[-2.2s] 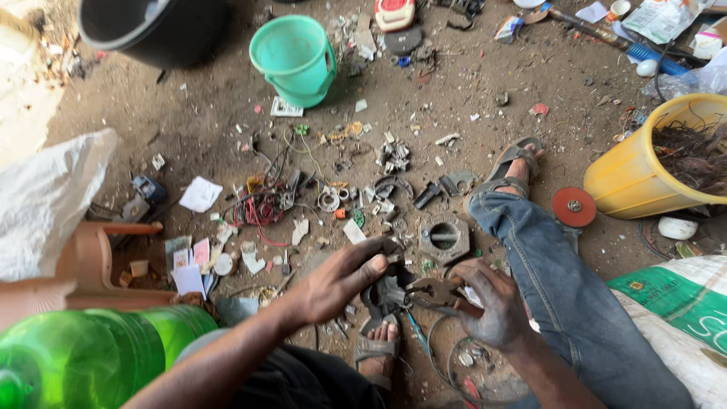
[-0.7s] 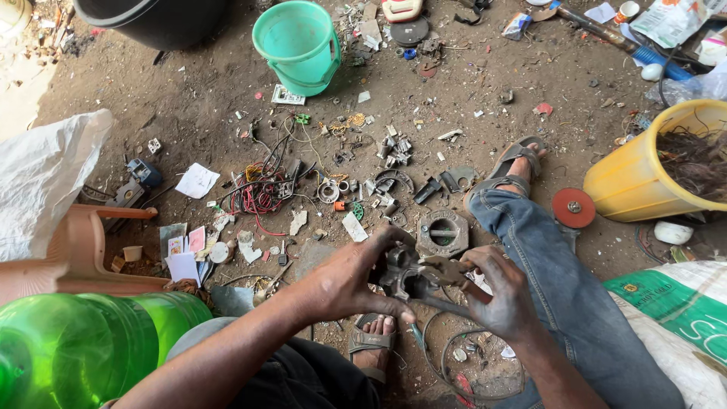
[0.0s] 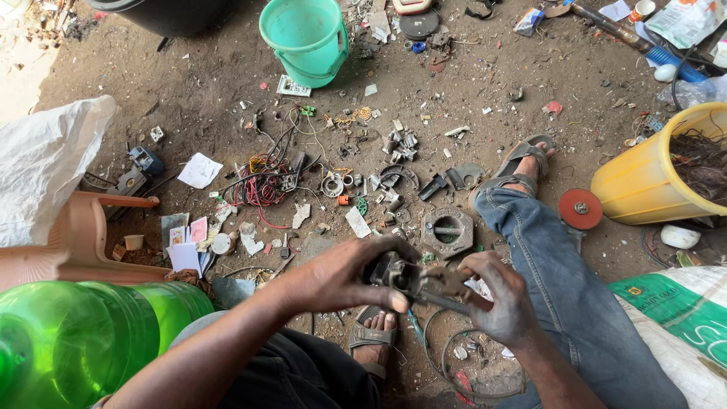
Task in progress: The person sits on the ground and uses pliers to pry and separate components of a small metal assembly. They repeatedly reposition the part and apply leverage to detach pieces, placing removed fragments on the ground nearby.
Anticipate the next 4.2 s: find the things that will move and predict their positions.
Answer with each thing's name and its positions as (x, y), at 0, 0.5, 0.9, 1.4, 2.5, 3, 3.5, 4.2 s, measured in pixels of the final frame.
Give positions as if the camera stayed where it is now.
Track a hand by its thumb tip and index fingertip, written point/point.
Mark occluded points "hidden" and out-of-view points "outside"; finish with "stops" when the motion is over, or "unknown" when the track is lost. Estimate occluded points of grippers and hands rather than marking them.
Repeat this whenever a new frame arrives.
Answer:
orange-handled pliers: (457, 283) (445, 304) (445, 296) (456, 274) (459, 265) (464, 265) (456, 274) (444, 274)
small black metal assembly: (393, 276) (388, 293) (389, 288) (408, 241) (384, 280) (410, 280) (405, 267) (393, 244)
left hand: (399, 312)/(405, 265) (395, 279)/(397, 259) (400, 248)/(406, 259) (410, 263)/(403, 225) (390, 246)/(386, 269) (419, 311)/(410, 257) (416, 294)/(402, 244) (394, 286)/(371, 233)
right hand: (450, 287)/(458, 266) (455, 305)/(458, 275) (451, 302)/(453, 277) (443, 291)/(445, 279) (459, 285)/(461, 263) (441, 300)/(434, 290) (440, 295)/(440, 275) (436, 299)/(437, 280)

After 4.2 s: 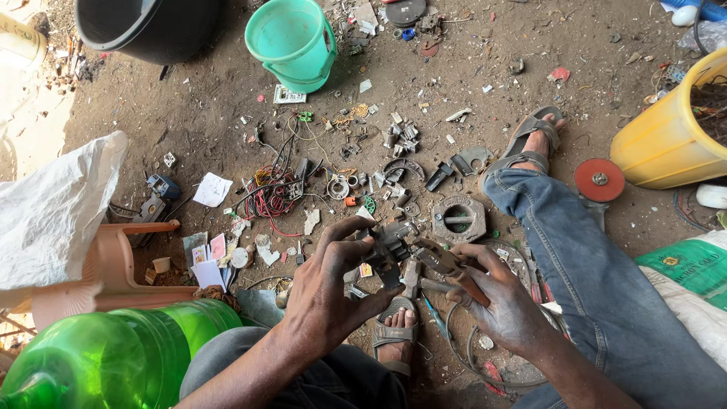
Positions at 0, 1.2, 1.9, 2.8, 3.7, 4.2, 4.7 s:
orange-handled pliers: (452, 272) (466, 260) (451, 277) (457, 266) (457, 264) (454, 274) (483, 265)
small black metal assembly: (387, 252) (395, 276) (376, 284) (394, 272) (380, 272) (378, 283) (424, 299)
left hand: (395, 294)/(362, 244) (395, 307)/(377, 260) (378, 253)/(383, 265) (406, 313)/(393, 231) (394, 302)/(386, 267) (370, 250)/(365, 270) (421, 291)/(409, 274)
right hand: (447, 299)/(446, 278) (479, 284)/(481, 265) (459, 300)/(465, 276) (465, 289)/(468, 271) (469, 282)/(473, 268) (466, 289)/(459, 265) (450, 295)/(445, 281)

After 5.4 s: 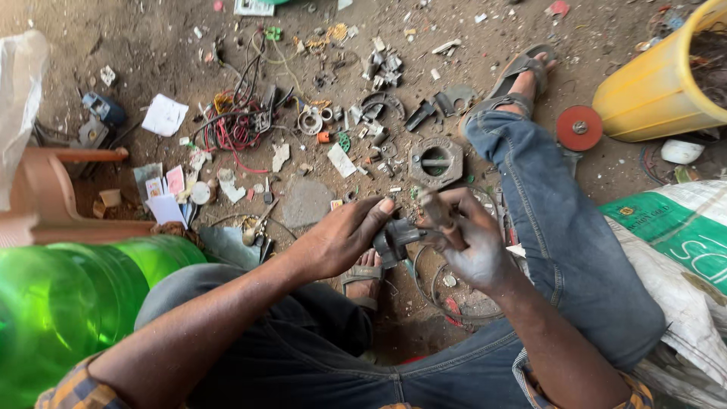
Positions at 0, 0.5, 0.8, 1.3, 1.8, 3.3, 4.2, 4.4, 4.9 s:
orange-handled pliers: (443, 219) (437, 215) (442, 216) (425, 215) (442, 213) (447, 197) (448, 190) (439, 197) (437, 220)
small black metal assembly: (396, 240) (395, 241) (395, 240) (395, 238) (391, 223) (367, 199) (345, 190) (357, 196) (362, 204)
left hand: (390, 204)/(381, 224) (391, 211)/(384, 221) (387, 207)/(384, 220) (389, 219)/(376, 226) (400, 237)/(381, 210) (365, 230)/(370, 172) (364, 208)/(349, 163) (360, 219)/(356, 169) (374, 228)/(365, 170)
right hand: (423, 237)/(429, 224) (423, 237)/(422, 223) (423, 240)/(418, 221) (421, 241)/(419, 228) (417, 243)/(420, 227) (460, 219)/(451, 185) (442, 219)/(443, 207) (441, 230)/(439, 210) (435, 248)/(432, 233)

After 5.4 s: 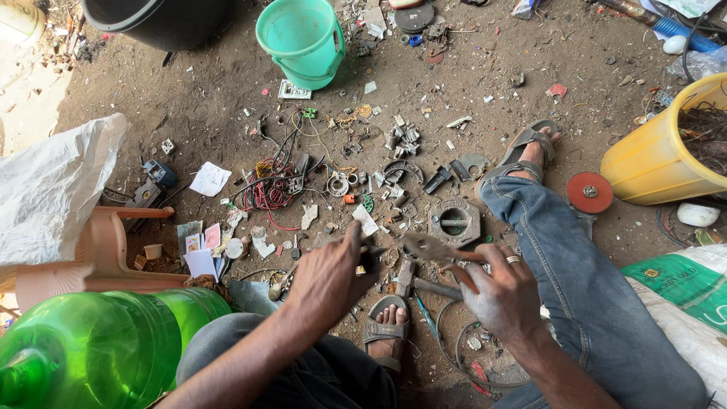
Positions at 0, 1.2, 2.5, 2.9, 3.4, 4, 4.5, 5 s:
orange-handled pliers: (443, 252) (446, 266) (440, 304) (421, 322) (452, 279) (461, 266) (449, 275) (440, 288)
small black metal assembly: (369, 260) (390, 264) (390, 289) (382, 323) (394, 283) (407, 259) (402, 255) (402, 283)
left hand: (370, 266)/(352, 244) (400, 287)/(388, 240) (389, 324)/(398, 273) (394, 296)/(387, 303) (414, 298)/(412, 262) (404, 268)/(404, 248) (417, 292)/(398, 230) (401, 244)/(412, 265)
right hand: (457, 273)/(467, 267) (438, 293)/(439, 272) (447, 303)/(452, 278) (433, 329)/(441, 286) (453, 288)/(461, 263) (467, 279)/(471, 258) (458, 287)/(461, 263) (456, 295)/(457, 270)

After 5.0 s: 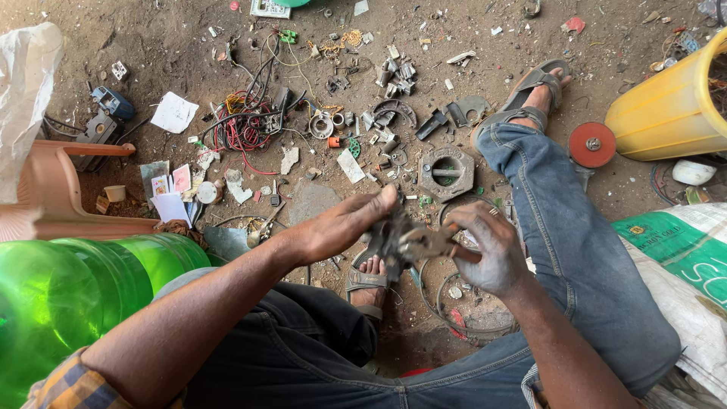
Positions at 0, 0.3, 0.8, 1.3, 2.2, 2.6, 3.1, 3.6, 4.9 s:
orange-handled pliers: (436, 243) (446, 230) (450, 234) (440, 222) (433, 245) (431, 255) stops
small black metal assembly: (391, 236) (395, 229) (383, 225) (358, 227) (319, 148) (328, 157) (327, 165) (346, 185) (391, 207)
left hand: (391, 194)/(401, 216) (404, 247)/(405, 209) (391, 233)/(396, 227) (375, 194)/(376, 223) (325, 136)/(328, 118) (335, 142)/(340, 125) (334, 152)/(341, 140) (358, 175)/(366, 158) (412, 254)/(389, 172)
right hand: (446, 246)/(449, 221) (445, 234)/(455, 211) (443, 232)/(458, 208) (435, 227)/(432, 213) (361, 209)/(360, 198) (362, 209)/(361, 202) (372, 213)/(371, 210) (500, 188)/(501, 181) (433, 223)/(434, 200)

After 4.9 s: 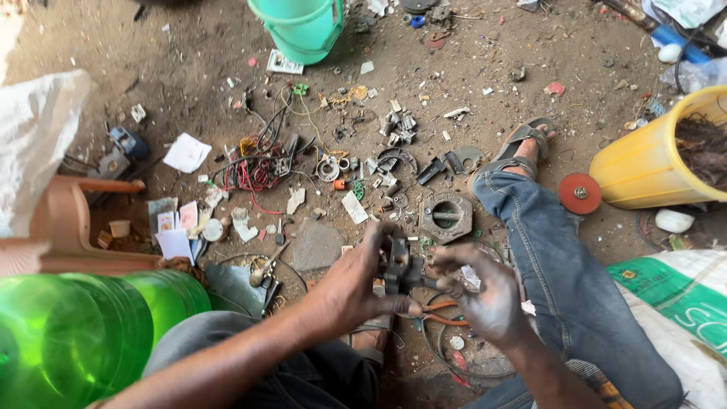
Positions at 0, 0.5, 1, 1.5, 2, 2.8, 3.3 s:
small black metal assembly: (399, 265) (409, 279) (408, 278) (407, 278) (405, 278) (406, 274) (424, 262)
left hand: (419, 312)/(397, 230) (420, 323)/(412, 245) (412, 317)/(411, 248) (418, 320)/(408, 242) (419, 320)/(399, 242) (405, 311)/(409, 226) (396, 277)/(403, 252)
right hand: (437, 280)/(438, 257) (432, 282)/(432, 271) (436, 279)/(438, 265) (435, 281)/(435, 273) (430, 279)/(428, 269) (416, 301)/(413, 258) (445, 290)/(437, 248)

